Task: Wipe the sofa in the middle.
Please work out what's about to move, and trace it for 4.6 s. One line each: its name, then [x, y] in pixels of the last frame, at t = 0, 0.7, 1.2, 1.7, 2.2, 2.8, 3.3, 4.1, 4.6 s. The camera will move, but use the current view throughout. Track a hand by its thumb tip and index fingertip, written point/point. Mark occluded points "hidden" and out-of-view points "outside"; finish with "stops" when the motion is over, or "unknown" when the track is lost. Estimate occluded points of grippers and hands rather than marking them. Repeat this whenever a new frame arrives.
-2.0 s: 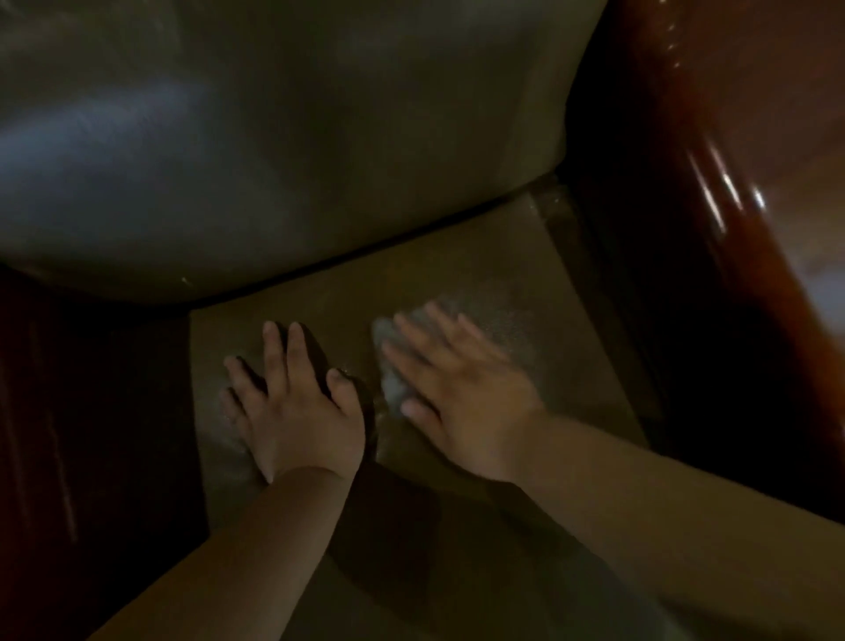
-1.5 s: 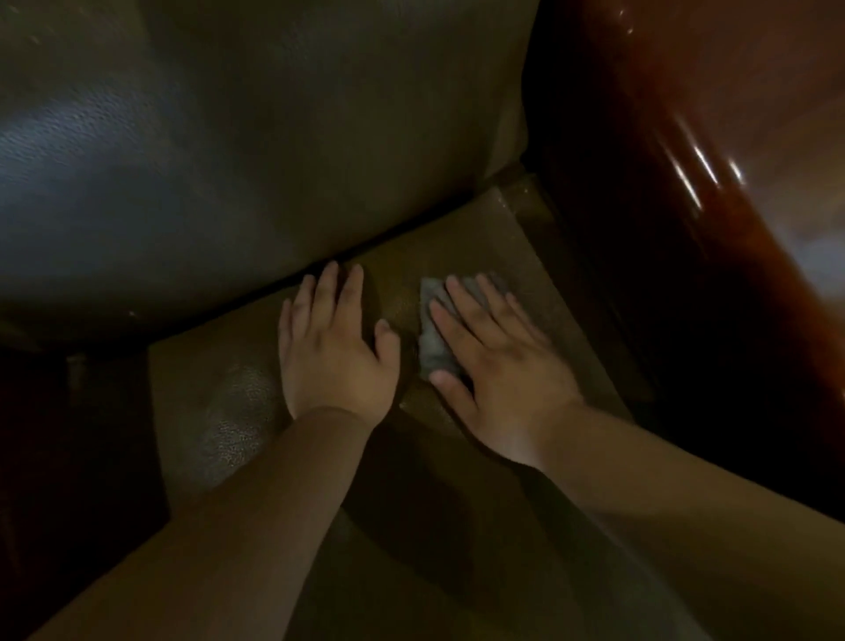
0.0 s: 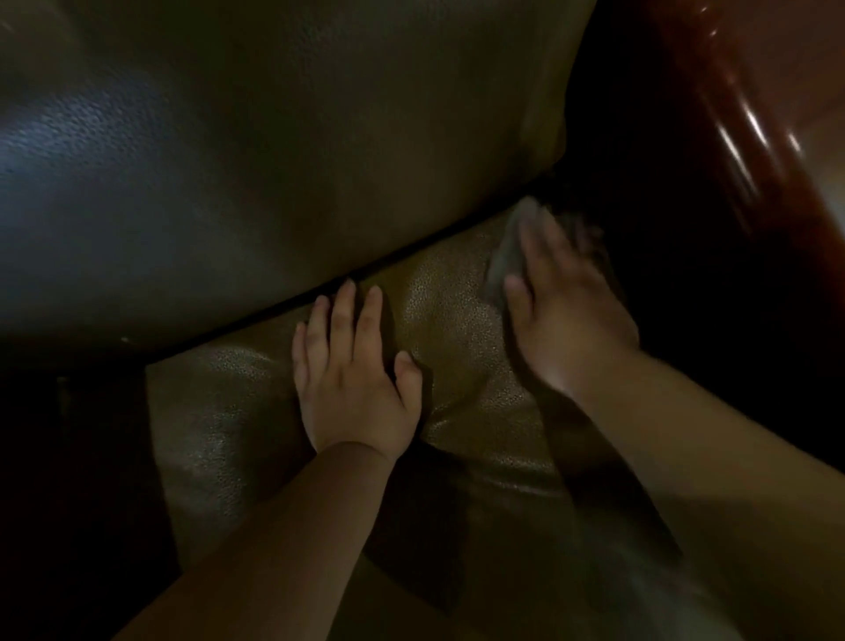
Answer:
small gray cleaning cloth: [518, 251] [337, 329] [218, 397] [180, 403] [181, 392] [150, 396] [126, 555] outside hidden
left hand: [395, 352]/[365, 290] [276, 496]/[270, 416] outside outside outside outside outside outside unknown
right hand: [513, 270]/[530, 214] [299, 378]/[319, 304] [188, 448]/[196, 368] [181, 458]/[156, 387] [150, 443]/[164, 362] [149, 482]/[91, 406] [117, 640]/[85, 555] outside/[124, 624] unknown

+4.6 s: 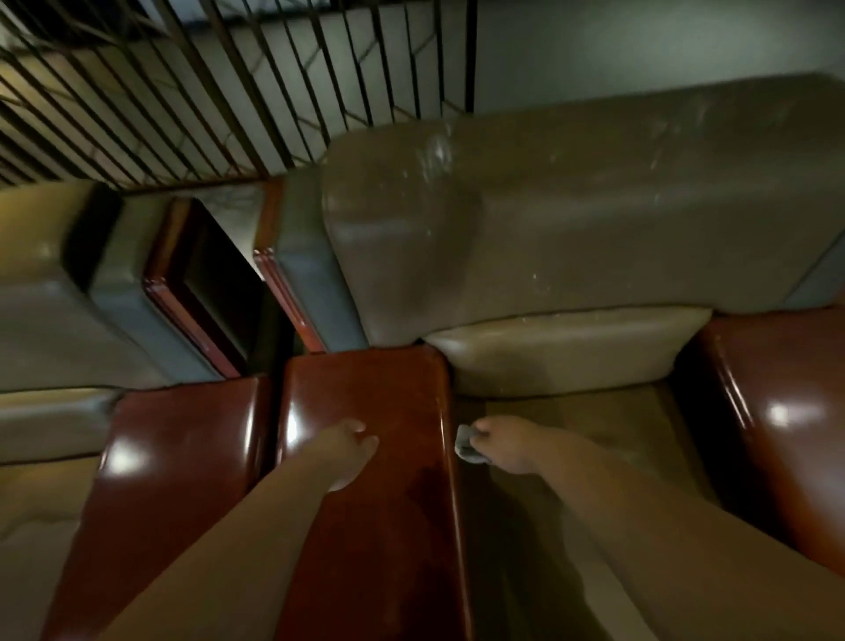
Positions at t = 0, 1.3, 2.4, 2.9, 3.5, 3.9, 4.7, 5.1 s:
small gray cleaning cloth: [469, 444] [439, 256] [362, 159] [356, 162] [355, 176] [368, 175] [379, 153] [386, 140]
left hand: [371, 438]/[358, 425] [323, 265]/[311, 251] [328, 205]/[325, 181] [327, 206]/[324, 183] [327, 204]/[324, 183] [327, 206]/[324, 183] [323, 199]/[324, 183] [320, 193]/[324, 182]
right hand: [471, 435]/[471, 448] [447, 248]/[447, 256] [332, 173]/[342, 146] [330, 186]/[337, 158] [327, 203]/[334, 174] [343, 205]/[346, 173] [353, 167]/[362, 140] [364, 147]/[371, 122]

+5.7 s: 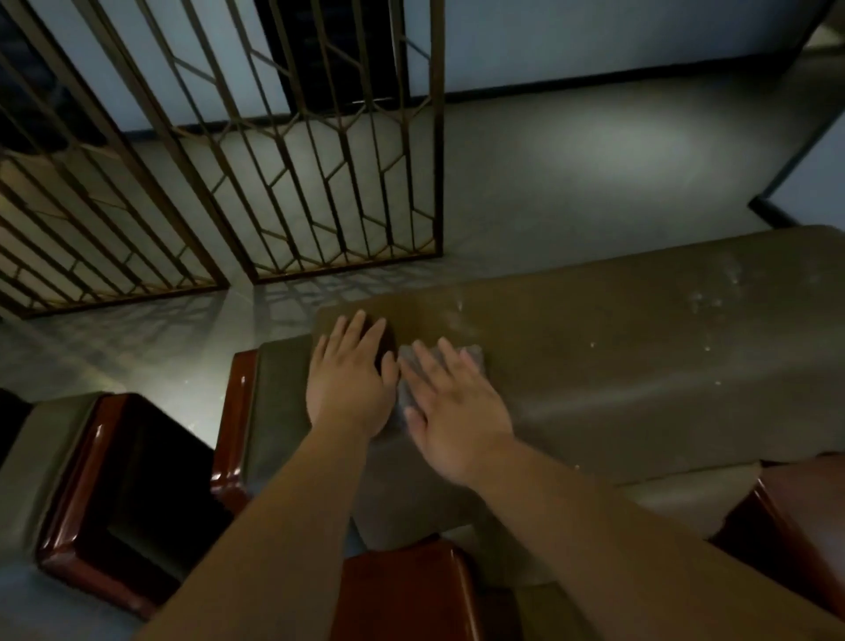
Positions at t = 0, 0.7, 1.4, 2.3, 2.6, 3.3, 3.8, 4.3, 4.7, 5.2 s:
small gray cleaning cloth: [436, 366] [495, 288] [418, 323] [458, 376] [492, 336] [588, 331] [612, 271] [616, 271] [645, 297] [674, 323]
left hand: [391, 347]/[378, 315] [396, 348]/[375, 317] [394, 352]/[375, 320] [395, 352]/[372, 321] [395, 351]/[372, 320] [443, 336]/[412, 310] [508, 324]/[481, 293] stops
right hand: [406, 404]/[406, 359] [473, 295]/[481, 266] [403, 346]/[392, 314] [447, 418]/[438, 367] [468, 355]/[480, 317] [582, 343]/[579, 304] [591, 275]/[595, 252] [594, 274]/[594, 251] [638, 304]/[637, 280] [659, 338]/[664, 299]

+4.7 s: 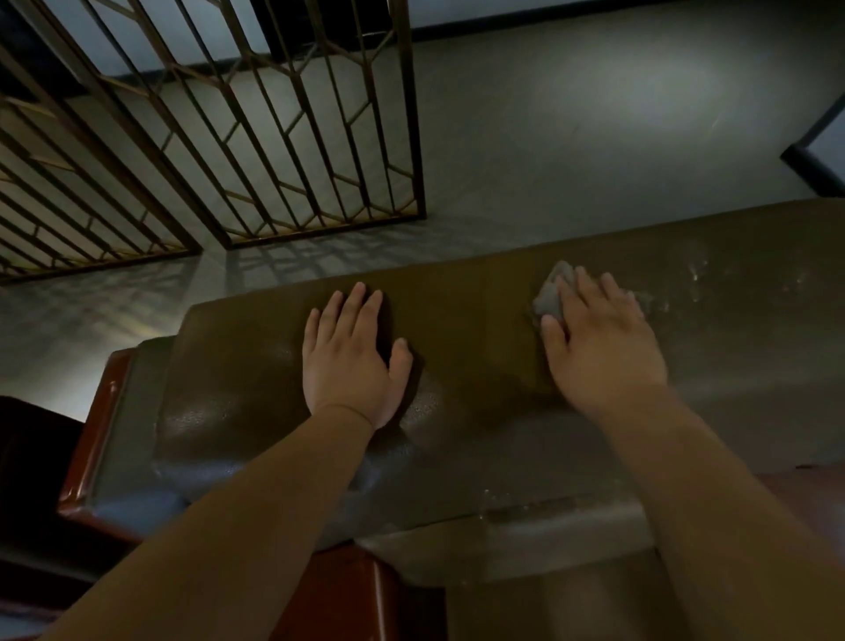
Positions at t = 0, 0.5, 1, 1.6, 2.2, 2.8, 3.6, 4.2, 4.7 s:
small gray cleaning cloth: [570, 299] [595, 337] [703, 322] [591, 295] [734, 279] [832, 287] [821, 235] [806, 215] [814, 266]
left hand: [400, 331]/[371, 289] [400, 333]/[374, 292] [559, 334]/[529, 286] [549, 338]/[525, 288] [549, 336]/[524, 288] [636, 296]/[594, 256] [631, 298]/[603, 251] stops
right hand: [555, 310]/[568, 274] [572, 357]/[590, 304] [661, 336]/[676, 293] [572, 322]/[553, 280] [714, 301]/[710, 259] [806, 294]/[815, 258] [797, 245]/[799, 208] [756, 218]/[759, 196] [776, 281]/[778, 242]

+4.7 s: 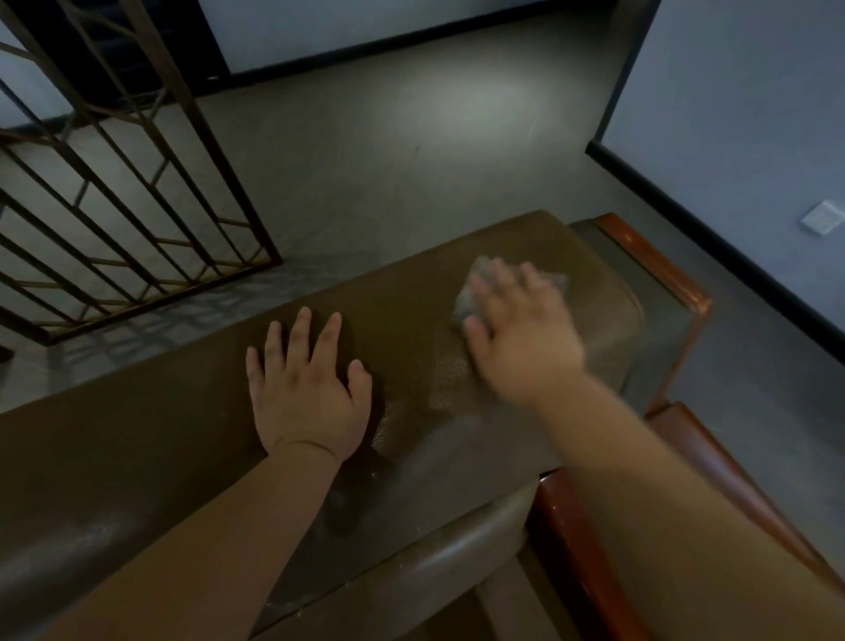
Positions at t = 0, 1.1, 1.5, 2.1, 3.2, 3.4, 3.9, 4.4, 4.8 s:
small gray cleaning cloth: [499, 289] [538, 358] [469, 413] [530, 386] [603, 389] [571, 417] [605, 429] [605, 437] [589, 438]
left hand: [354, 356]/[328, 312] [356, 355]/[328, 314] [360, 355]/[339, 312] [538, 376]/[540, 320] [522, 381]/[543, 318] [524, 385]/[543, 317] stops
right hand: [467, 312]/[475, 270] [499, 367]/[551, 339] [431, 437]/[473, 387] [521, 402]/[544, 358] [584, 390]/[621, 381] [554, 412]/[592, 409] [591, 422]/[617, 423] [599, 430]/[616, 437] [577, 434]/[605, 433]

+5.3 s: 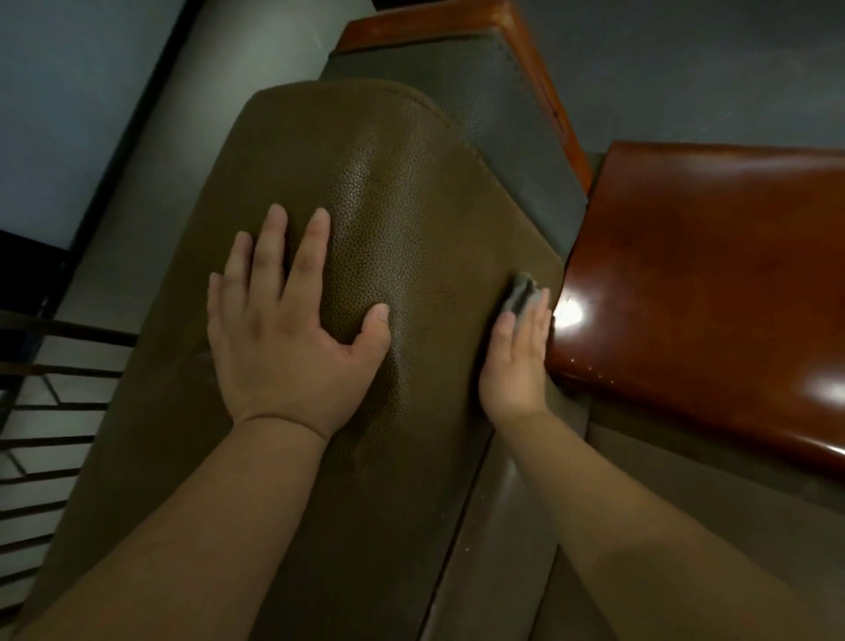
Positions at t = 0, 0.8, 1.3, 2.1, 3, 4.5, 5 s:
small gray cleaning cloth: [523, 297] [435, 339] [469, 360] [323, 485] [258, 614] [413, 602] outside
left hand: [374, 305]/[311, 211] [315, 371]/[287, 284] [251, 480]/[220, 395] [245, 485]/[218, 395] outside/[166, 571] outside/[147, 599] outside
right hand: [509, 310]/[538, 287] [417, 363]/[449, 309] [461, 381]/[493, 344] [313, 525]/[341, 450] outside/[253, 564] [375, 624]/[431, 567] outside/[362, 636]

